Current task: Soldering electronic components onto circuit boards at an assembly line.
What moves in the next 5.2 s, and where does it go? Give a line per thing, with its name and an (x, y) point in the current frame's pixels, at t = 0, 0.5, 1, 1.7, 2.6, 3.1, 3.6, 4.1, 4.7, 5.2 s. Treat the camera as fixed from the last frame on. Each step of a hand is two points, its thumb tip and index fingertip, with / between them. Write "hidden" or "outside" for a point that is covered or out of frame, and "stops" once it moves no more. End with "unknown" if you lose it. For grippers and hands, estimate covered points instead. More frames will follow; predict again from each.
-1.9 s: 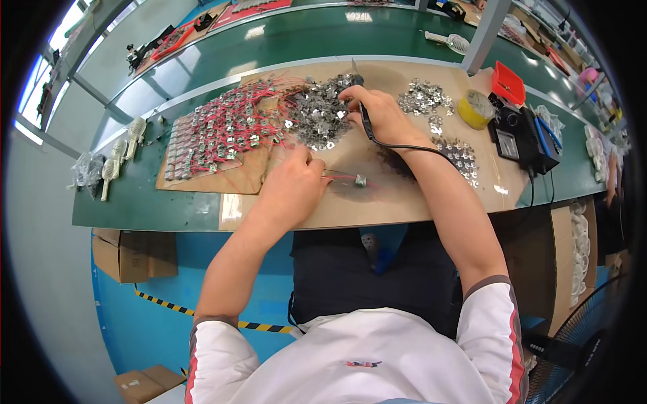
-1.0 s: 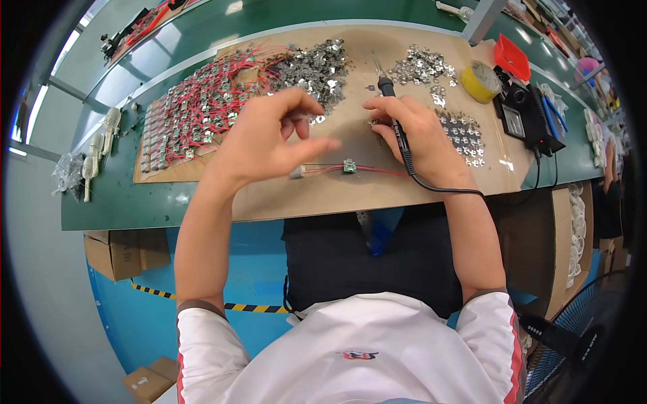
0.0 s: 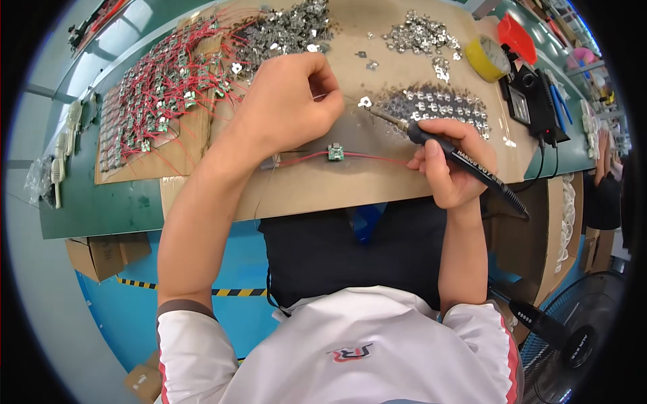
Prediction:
black soldering iron: (445, 148) (434, 143) (434, 142) (380, 159) (407, 167) (440, 145) (435, 147) (435, 147) (463, 135) (426, 144)
small green circuit board with wires and motor: (336, 153) (336, 153) (336, 153) (332, 145) (340, 128) (351, 130) (352, 126) (353, 126) (349, 124) (347, 127)
left hand: (332, 93)/(324, 93) (337, 100)/(327, 95) (336, 102)/(329, 99) (329, 81)/(345, 81) (340, 108)/(335, 104) (340, 105)/(336, 105) (344, 106)/(339, 103) (345, 105)/(339, 105) (344, 106)/(338, 105) (338, 112)/(333, 111)
right hand: (432, 134)/(427, 115) (421, 136)/(415, 119) (423, 136)/(415, 119) (366, 152)/(359, 135) (380, 147)/(384, 118) (421, 136)/(420, 118) (417, 138)/(414, 120) (411, 139)/(411, 123) (447, 125)/(446, 102) (418, 124)/(411, 106)

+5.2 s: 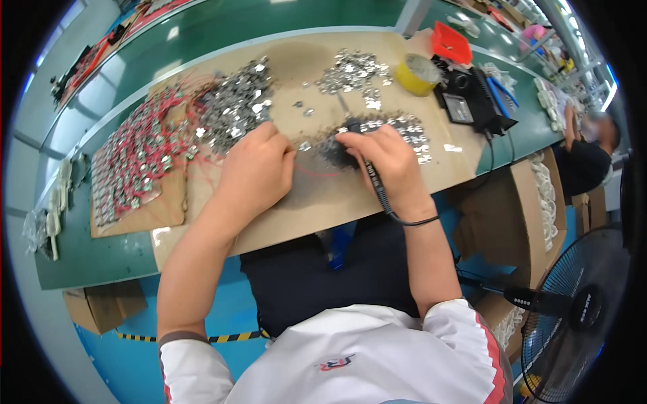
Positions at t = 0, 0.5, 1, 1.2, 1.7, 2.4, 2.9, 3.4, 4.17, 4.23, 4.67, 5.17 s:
black soldering iron: (368, 167) (360, 159) (357, 156) (394, 149) (395, 172) stops
small green circuit board with wires and motor: (299, 166) (302, 164) (291, 156) (322, 163) (322, 163) (322, 163) (322, 163) (322, 163) (328, 155) (325, 150) stops
thin solder wire: hidden hidden hidden (296, 106) (321, 141) (326, 144) (326, 143) (326, 141) hidden hidden hidden hidden
left hand: (290, 155)/(286, 154) (294, 150)/(291, 149) (285, 136)/(281, 131) (294, 107)/(289, 104) (313, 143)/(309, 139) (316, 144)/(312, 141) (318, 147)/(313, 145) (318, 141)/(315, 136) (319, 161)/(315, 157) (317, 158)/(312, 155) (316, 147)/(309, 147) (320, 147)/(312, 144)
right hand: (360, 151)/(347, 137) (347, 148)/(338, 135) (344, 147)/(336, 133) (373, 143)/(381, 118) (377, 164)/(378, 150) (376, 164)/(374, 151) (374, 168)/(372, 156) (375, 167)/(372, 154) (375, 164)/(373, 150) (372, 166)/(372, 152) (379, 163)/(374, 150) (378, 164)/(374, 150)

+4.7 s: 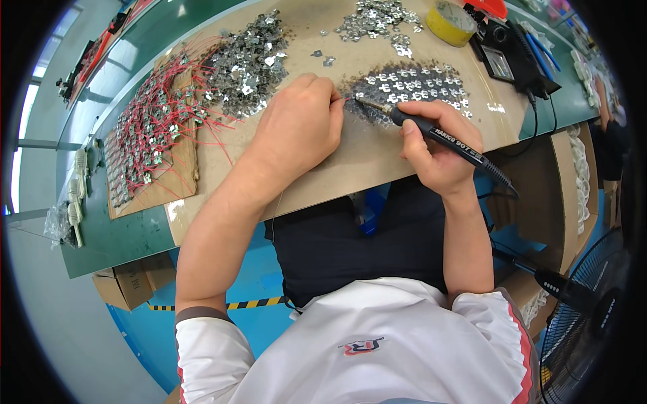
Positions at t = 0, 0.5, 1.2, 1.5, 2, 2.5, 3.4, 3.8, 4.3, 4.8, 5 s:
black soldering iron: (429, 129) (430, 130) (429, 129) (430, 129) (430, 112) (306, 48) (386, 56) (385, 78) (367, 61) (385, 83) (384, 79)
small green circuit board with wires and motor: (345, 100) (346, 100) (345, 101) (350, 101) hidden hidden hidden (281, 107) outside outside outside
small silver metal contact tab: (359, 96) (359, 96) (359, 96) (359, 96) (343, 108) (349, 104) (359, 97) (366, 99) hidden hidden hidden
left hand: (337, 102)/(329, 103) (342, 102)/(332, 99) (341, 102)/(332, 100) (343, 102)/(336, 100) (337, 112)/(328, 108) (339, 108)/(337, 99) (347, 105)/(337, 101) (281, 144)/(265, 138) (212, 13)/(198, 23) (236, 19)/(225, 8) (210, 128)/(207, 120)
right hand: (411, 120)/(405, 104) (411, 120)/(405, 105) (410, 121)/(404, 105) (411, 121)/(405, 106) (398, 87)/(385, 66) (290, 49)/(275, 35) (356, 52)/(343, 30) (372, 75)/(356, 55) (367, 64)/(352, 42) (367, 86)/(351, 68) (367, 83)/(351, 62)

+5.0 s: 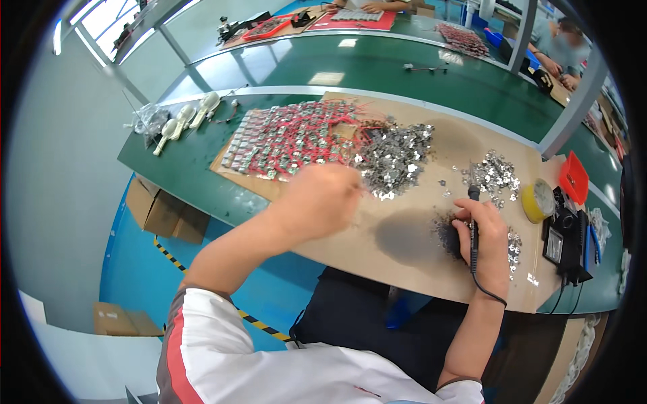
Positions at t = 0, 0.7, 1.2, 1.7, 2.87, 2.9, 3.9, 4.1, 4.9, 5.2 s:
black soldering iron: (474, 227) (478, 229) (474, 226) (468, 229) (480, 270) (481, 271) (482, 286) (437, 298) (470, 268) (435, 275)
small green circuit board with wires and motor: hidden (237, 160) (313, 197) (418, 277) (418, 277) (418, 277) (418, 277) (418, 277) (437, 236) (431, 229)
thin solder wire: hidden hidden hidden (418, 196) (442, 218) (443, 218) (447, 207) hidden hidden hidden
left hand: (351, 183)/(351, 176) (233, 161)/(232, 153) (287, 181)/(294, 164) (426, 216)/(425, 198) (435, 213)/(432, 210) (436, 213)/(432, 210) (440, 201)/(436, 198) (436, 190)/(439, 194) (432, 236)/(433, 234) (436, 221)/(431, 217)
right hand: (463, 223)/(462, 204) (469, 223)/(468, 204) (464, 222)/(462, 205) (459, 225)/(456, 208) (471, 257)/(476, 244) (471, 257)/(475, 244) (469, 265)/(479, 248) (430, 287)/(435, 276) (457, 251)/(468, 236) (431, 257)/(440, 240)

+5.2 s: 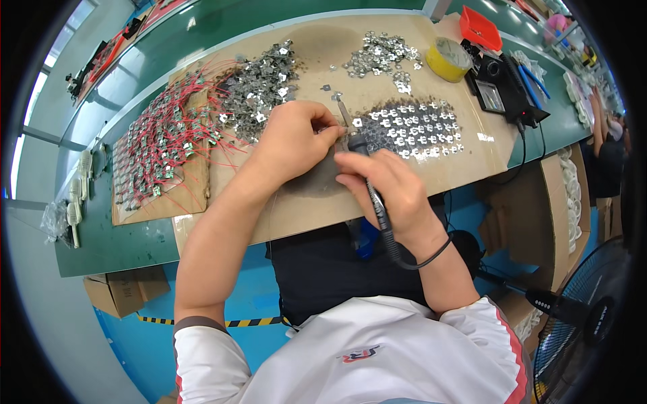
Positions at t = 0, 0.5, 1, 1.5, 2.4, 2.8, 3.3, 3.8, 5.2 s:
black soldering iron: (371, 187) (421, 159) (418, 160) (418, 159) (416, 158) (427, 155) (393, 131) (409, 136) (455, 150)
small green circuit board with wires and motor: (340, 141) (341, 152) (342, 149) (342, 148) (342, 148) (343, 148) (344, 151) (345, 152) (362, 141)
left hand: (340, 131)/(333, 130) (336, 124)/(330, 123) (337, 124)/(331, 119) (338, 123)/(333, 119) (340, 124)/(335, 120) (341, 123)/(335, 121) (339, 126)/(335, 124) (340, 125)/(336, 123) (346, 100)/(340, 95)
right hand: (356, 171)/(352, 148) (400, 148)/(402, 130) (398, 149)/(397, 134) (399, 149)/(396, 133) (398, 150)/(395, 133) (405, 145)/(405, 125) (382, 119)/(375, 105) (394, 124)/(384, 110) (439, 138)/(431, 125)

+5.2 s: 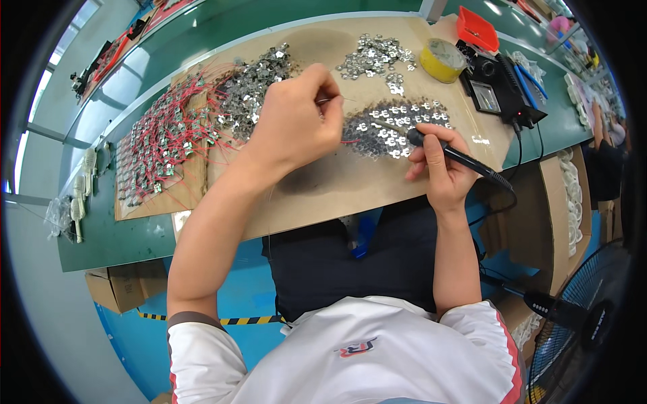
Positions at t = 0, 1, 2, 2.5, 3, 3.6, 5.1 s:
black soldering iron: (444, 148) (426, 155) (425, 153) (430, 152) (424, 155) (423, 153) (318, 64)
small green circuit board with wires and motor: (343, 141) (343, 141) (343, 141) (354, 138) (345, 126) (352, 128) (291, 143)
thin solder wire: (342, 99) (350, 126) (353, 126) hidden hidden hidden hidden
left hand: (334, 101)/(328, 96) (338, 126)/(335, 126) (343, 127)/(338, 127) (346, 141)/(343, 134) (342, 130)/(337, 127) (344, 130)/(339, 128) (351, 131)/(343, 127)
right hand: (427, 137)/(420, 124) (404, 146)/(402, 132) (404, 146)/(401, 133) (409, 144)/(406, 128) (401, 146)/(399, 132) (400, 146)/(399, 133) (304, 67)/(289, 51)

